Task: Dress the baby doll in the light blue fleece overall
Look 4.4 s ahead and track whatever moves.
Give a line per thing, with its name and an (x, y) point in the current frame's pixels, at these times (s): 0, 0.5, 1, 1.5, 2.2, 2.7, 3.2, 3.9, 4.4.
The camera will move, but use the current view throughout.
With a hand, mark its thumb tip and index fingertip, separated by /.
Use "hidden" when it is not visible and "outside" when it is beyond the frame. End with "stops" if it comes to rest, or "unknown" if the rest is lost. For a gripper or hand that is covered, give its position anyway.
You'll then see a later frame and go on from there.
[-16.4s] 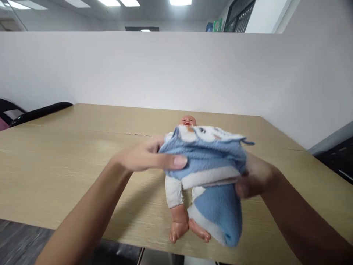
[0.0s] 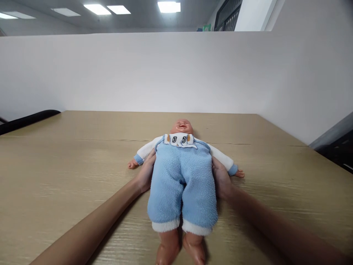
left hand: (164, 152)/(166, 146) (160, 152)/(163, 151) (161, 151)/(160, 155) (159, 146)/(160, 150) (163, 148)/(164, 152) (163, 146)/(166, 148) (163, 150)/(158, 157) (162, 148)/(161, 148) (164, 151)/(165, 149)

